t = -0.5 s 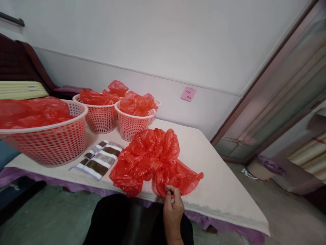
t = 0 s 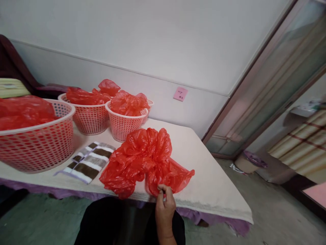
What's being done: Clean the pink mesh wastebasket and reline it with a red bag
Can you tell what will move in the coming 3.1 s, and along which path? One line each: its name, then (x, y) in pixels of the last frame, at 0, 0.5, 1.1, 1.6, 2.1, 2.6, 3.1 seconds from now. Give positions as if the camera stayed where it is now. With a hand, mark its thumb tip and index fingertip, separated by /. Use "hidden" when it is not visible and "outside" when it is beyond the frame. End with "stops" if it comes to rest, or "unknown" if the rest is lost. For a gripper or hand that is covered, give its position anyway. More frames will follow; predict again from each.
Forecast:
right hand: (162, 191)/(159, 187) (168, 190)/(166, 185) (176, 165)/(181, 162) (159, 164)/(163, 161) unknown

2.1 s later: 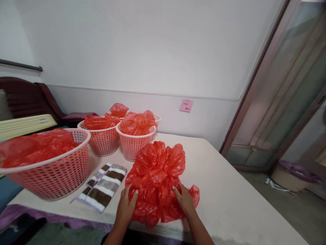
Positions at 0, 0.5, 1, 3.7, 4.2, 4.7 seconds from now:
left hand: (135, 190)/(132, 185) (129, 191)/(130, 198) (127, 195)/(126, 205) unknown

